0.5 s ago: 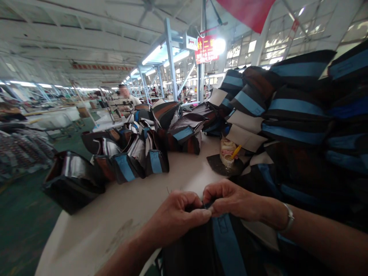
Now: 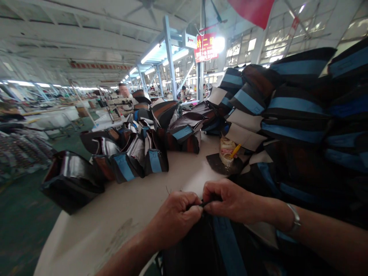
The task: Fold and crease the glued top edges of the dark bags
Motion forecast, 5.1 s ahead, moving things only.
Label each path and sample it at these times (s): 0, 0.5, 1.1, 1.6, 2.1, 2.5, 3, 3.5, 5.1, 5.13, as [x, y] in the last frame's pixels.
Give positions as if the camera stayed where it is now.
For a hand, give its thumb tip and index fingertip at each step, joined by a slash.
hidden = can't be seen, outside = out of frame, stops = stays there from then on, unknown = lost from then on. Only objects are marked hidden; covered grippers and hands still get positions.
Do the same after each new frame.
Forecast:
dark bag with blue stripe: [210, 244] [208, 249] [218, 248] [184, 259] [184, 274] [188, 272] [186, 269] [185, 270] [192, 275] [192, 275]
left hand: [200, 212]/[198, 221] [206, 205]/[198, 225] [209, 211]/[202, 226] [162, 217]/[161, 229] [182, 257]/[176, 264] [179, 253]/[176, 260] [176, 249]/[171, 255] [173, 247]/[167, 259] [180, 247]/[159, 266] [179, 246]/[158, 265]
right hand: [209, 212]/[208, 208] [217, 216]/[215, 222] [218, 214]/[219, 217] [193, 229]/[191, 217] [188, 247]/[187, 234] [189, 246]/[187, 234] [189, 238]/[186, 235] [187, 241]/[183, 236] [185, 252]/[203, 249] [185, 248]/[202, 246]

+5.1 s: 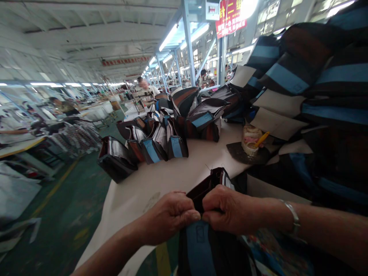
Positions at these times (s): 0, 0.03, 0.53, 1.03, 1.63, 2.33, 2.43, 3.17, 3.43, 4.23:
dark bag with blue stripe: [212, 236] [211, 236] [210, 220] [206, 224] [226, 231] [221, 229] [220, 230] [233, 232] [246, 229] [221, 233]
left hand: [201, 214]/[184, 224] [201, 213]/[183, 223] [202, 193]/[199, 190] [190, 174]/[190, 191] [232, 213]/[220, 213] [218, 202]/[219, 212] [218, 204]/[222, 212] [229, 204]/[220, 216] [221, 189]/[218, 203] [225, 213]/[218, 219]
right hand: [206, 219]/[221, 220] [205, 216]/[221, 218] [219, 197]/[223, 197] [243, 203]/[238, 197] [236, 216]/[233, 202] [227, 200]/[228, 200] [229, 201]/[229, 204] [240, 213]/[245, 215] [237, 196]/[237, 198] [233, 222]/[225, 206]

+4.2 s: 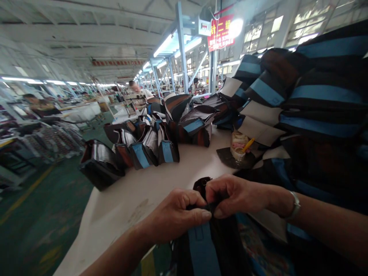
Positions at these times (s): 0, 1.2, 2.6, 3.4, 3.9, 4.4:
dark bag with blue stripe: [207, 238] [209, 237] [207, 237] [206, 240] [207, 244] [216, 245]
left hand: [211, 217]/[205, 223] [211, 209]/[200, 223] [199, 204]/[202, 221] [204, 224]/[206, 229] [193, 213]/[198, 210] [196, 232]/[202, 233]
right hand: [218, 225]/[212, 210] [222, 216]/[216, 216] [224, 209]/[223, 213] [215, 215]/[221, 221] [220, 231]/[211, 224] [212, 240]/[210, 236]

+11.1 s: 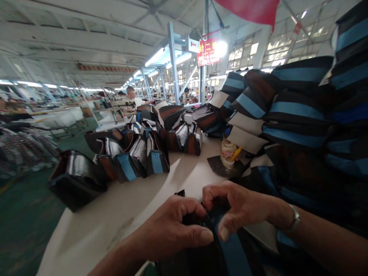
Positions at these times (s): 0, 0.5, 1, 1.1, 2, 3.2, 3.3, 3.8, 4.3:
dark bag with blue stripe: [207, 249] [211, 251] [213, 248] [212, 247] [214, 252] [173, 252] [177, 255] [189, 266] [191, 265]
left hand: [213, 236]/[204, 232] [208, 234]/[206, 237] [207, 221]/[200, 230] [207, 219]/[200, 230] [214, 225]/[202, 241] [157, 231]/[165, 226] [173, 247]/[175, 237] [191, 257]/[186, 257] [190, 251]/[186, 252]
right hand: [224, 250]/[211, 212] [220, 232]/[218, 218] [216, 216]/[215, 217] [217, 215]/[215, 216] [225, 220]/[223, 227] outside/[180, 225] outside/[181, 231] outside/[196, 237] [198, 248]/[194, 237]

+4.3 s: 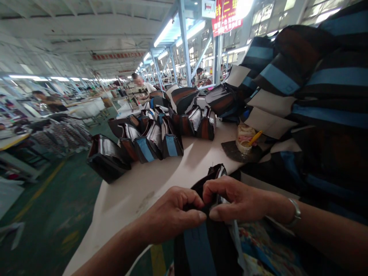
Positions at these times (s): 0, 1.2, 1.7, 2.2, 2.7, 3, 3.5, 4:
dark bag with blue stripe: [206, 232] [209, 231] [212, 230] stops
left hand: [205, 220]/[201, 221] [204, 218]/[203, 219] [207, 218]/[205, 219] [210, 217]/[206, 219] [209, 219]/[206, 221] [203, 217]/[201, 220] [205, 210]/[200, 219] [201, 212]/[199, 221]
right hand: [212, 219]/[209, 210] [209, 214]/[206, 209] [215, 219]/[208, 209] [216, 227]/[207, 209] [216, 225]/[209, 211] [216, 213]/[210, 212] [214, 212]/[208, 213] [213, 212]/[209, 206]

